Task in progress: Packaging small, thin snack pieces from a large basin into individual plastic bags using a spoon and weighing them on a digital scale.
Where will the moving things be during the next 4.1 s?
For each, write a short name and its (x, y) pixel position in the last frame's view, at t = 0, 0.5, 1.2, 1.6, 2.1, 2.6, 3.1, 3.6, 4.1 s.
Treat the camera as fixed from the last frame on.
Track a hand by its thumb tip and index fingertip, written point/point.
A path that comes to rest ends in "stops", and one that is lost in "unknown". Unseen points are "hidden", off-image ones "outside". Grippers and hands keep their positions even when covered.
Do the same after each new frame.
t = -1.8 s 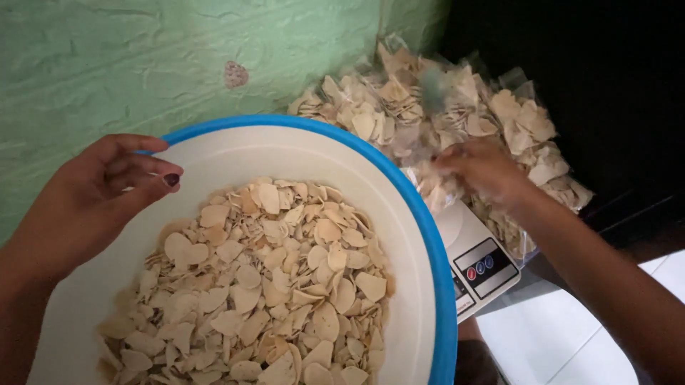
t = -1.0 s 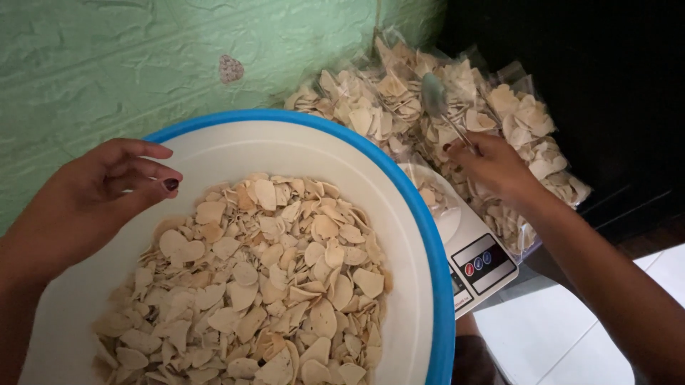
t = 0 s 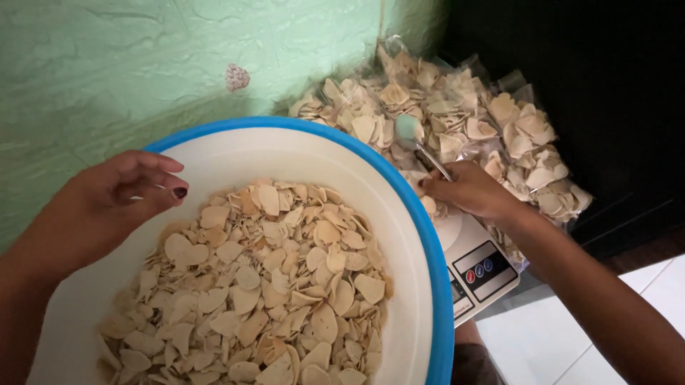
metal spoon: (421, 150) (456, 63) (355, 21) outside (149, 23) (64, 111) (84, 80) (123, 72) (120, 156)
filled plastic bag of snack pieces: (430, 197) (413, 128) (303, 88) (280, 118) stops
clear plastic bag: hidden hidden hidden hidden hidden hidden outside (130, 230) (153, 186)
left hand: (172, 197)/(180, 177) (170, 197)/(176, 181) (174, 200)/(169, 182) (109, 169)/(89, 145) outside outside outside (80, 145)/(61, 123) (167, 218)/(121, 148)
right hand: (423, 182)/(433, 195) (437, 118)/(435, 116) (334, 75)/(341, 77) (364, 48)/(359, 42) (207, 80)/(175, 86) (99, 138)/(133, 137) (117, 108)/(149, 113) (151, 105)/(155, 101) (174, 186)/(188, 184)

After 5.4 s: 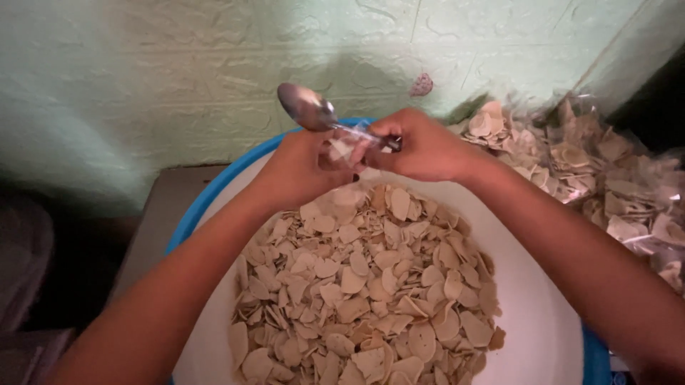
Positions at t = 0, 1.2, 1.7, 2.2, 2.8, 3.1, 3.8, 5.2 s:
metal spoon: (334, 125) (326, 149) (326, 170) (320, 162) (329, 173) (327, 176) (344, 177) (356, 273)
clear plastic bag: (342, 155) (354, 186) (347, 202) (344, 191) (343, 184) (346, 192) (327, 215) (325, 224)
left hand: (357, 185)/(348, 149) (369, 212)/(372, 162) (336, 236)/(339, 185) (346, 212)/(342, 171) (337, 213)/(342, 167) (352, 227)/(354, 159) (326, 227)/(311, 184) (336, 220)/(323, 189)
right hand: (359, 158)/(362, 162) (353, 208)/(360, 198) (370, 217)/(352, 187) (354, 182)/(352, 174) (370, 188)/(340, 148) (366, 201)/(339, 163) (386, 161)/(385, 168) (374, 249)/(367, 248)

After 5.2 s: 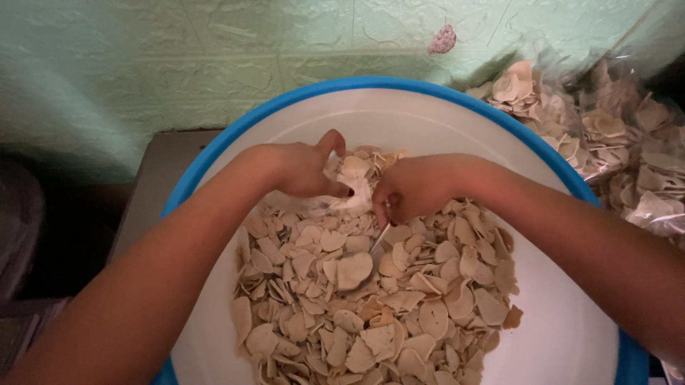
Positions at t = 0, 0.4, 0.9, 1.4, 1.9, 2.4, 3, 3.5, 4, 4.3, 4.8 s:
metal spoon: (374, 249) (392, 206) (395, 159) (378, 168) (392, 152) (389, 221) (364, 266) (367, 273) (371, 274) (382, 218) (399, 133)
clear plastic bag: (340, 196) (335, 194) (331, 194) (321, 204) (324, 202) (325, 200) (322, 205) (321, 206) (326, 205) (328, 201) (333, 199)
left hand: (354, 191)/(338, 157) (349, 214)/(329, 166) (346, 214)/(329, 164) (348, 206)/(338, 185) (343, 195)/(327, 186) (335, 170)/(325, 171) (345, 167)/(337, 170) (343, 173)/(330, 176) (340, 168)/(335, 169) (341, 167)/(339, 169) (340, 161)/(341, 173)
right hand: (394, 224)/(385, 223) (406, 178)/(405, 178) (411, 132)/(424, 135) (382, 171)/(392, 168) (405, 137)/(428, 127) (401, 209)/(414, 193) (374, 251)/(384, 227) (371, 257)/(381, 234) (373, 246)/(389, 225) (389, 178)/(406, 177) (414, 102)/(449, 106)

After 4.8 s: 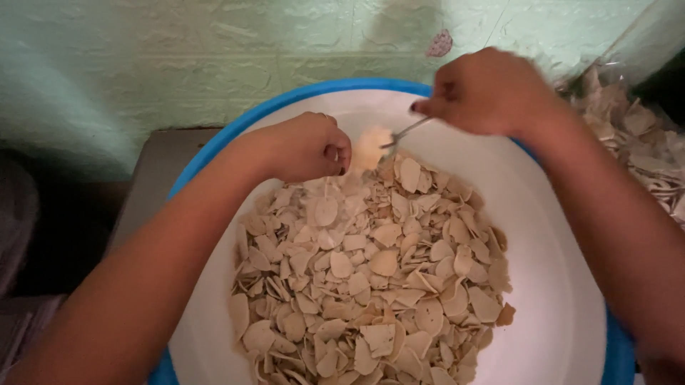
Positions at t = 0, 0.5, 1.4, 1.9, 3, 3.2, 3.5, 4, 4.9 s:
metal spoon: (397, 137) (402, 154) (459, 180) (444, 234) (410, 227) (402, 183) (414, 126) (393, 122) (393, 212)
left hand: (338, 164)/(339, 176) (338, 164)/(339, 174) (339, 168)/(338, 171) (339, 168)/(338, 171) (342, 172)/(342, 176) (347, 174)/(345, 175) (346, 172)/(348, 181) (353, 170)/(352, 177) (346, 165)/(340, 167)
right hand: (412, 106)/(446, 111) (414, 108)/(456, 111) (480, 136)/(485, 152) (450, 218)/(459, 205) (410, 190)/(432, 185) (409, 147)/(433, 148) (437, 88)/(475, 103) (414, 105)/(436, 97) (409, 192)/(419, 185)

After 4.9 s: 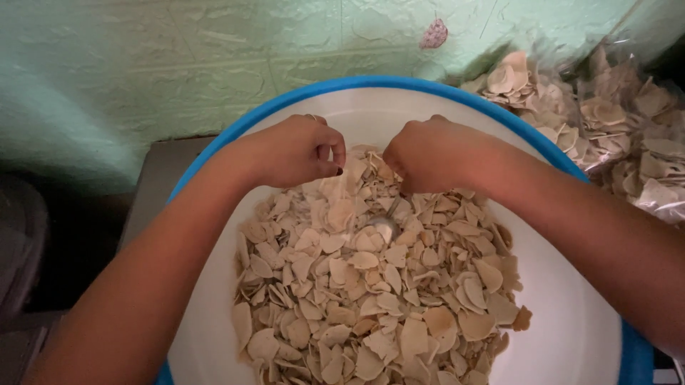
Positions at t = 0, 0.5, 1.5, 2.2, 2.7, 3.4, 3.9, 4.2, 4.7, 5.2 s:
metal spoon: (391, 213) (393, 237) (361, 265) (404, 154) (379, 137) (426, 164) (411, 228) (411, 246) (385, 272) (391, 270)
left hand: (339, 168)/(334, 170) (336, 170)/(329, 169) (336, 173)/(339, 172) (343, 174)/(345, 174) (344, 174)/(350, 177) (338, 169)/(340, 174) stops
right hand: (405, 192)/(416, 183) (402, 216)/(412, 201) (372, 241)/(381, 223) (408, 106)/(442, 107) (396, 98)/(426, 95) (430, 144)/(453, 124) (407, 208)/(415, 188) (406, 228)/(416, 201) (386, 249)/(394, 225) (386, 236)/(404, 211)

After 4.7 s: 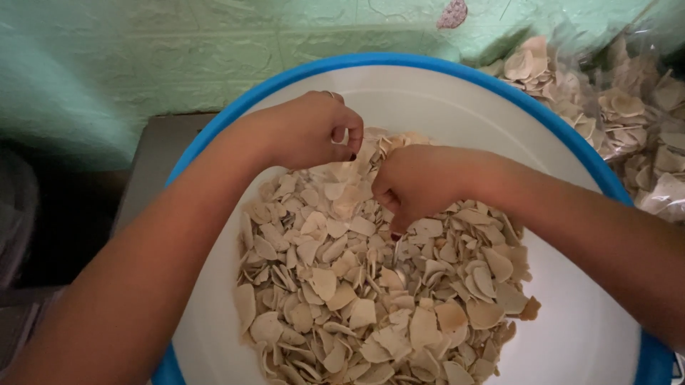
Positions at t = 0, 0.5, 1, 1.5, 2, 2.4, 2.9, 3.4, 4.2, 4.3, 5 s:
metal spoon: (394, 259) (401, 257) (417, 138) (386, 131) (417, 140) (383, 236) (386, 265) (392, 258) (437, 100) (415, 116) (438, 138)
clear plastic bag: (345, 186) (344, 188) (348, 188) (345, 187) (340, 183) (339, 182) (339, 182) (341, 179) (358, 180) (363, 181) (341, 172)
left hand: (349, 154)/(348, 157) (348, 154)/(351, 154) (354, 153)/(351, 161) (356, 156)/(358, 161) (349, 145)/(344, 152) (349, 148)/(345, 152) (347, 150)/(345, 154) (354, 151)/(348, 150) (367, 157)/(370, 162) (372, 162)/(370, 166) (349, 140)/(349, 146)
right hand: (396, 236)/(405, 212) (397, 222)/(417, 197) (425, 95)/(472, 107) (387, 137)/(406, 121) (441, 123)/(466, 113) (396, 224)/(406, 208) (393, 248)/(403, 227) (391, 228)/(412, 208) (453, 72)/(501, 80) (428, 100)/(461, 92) (440, 111)/(482, 107)

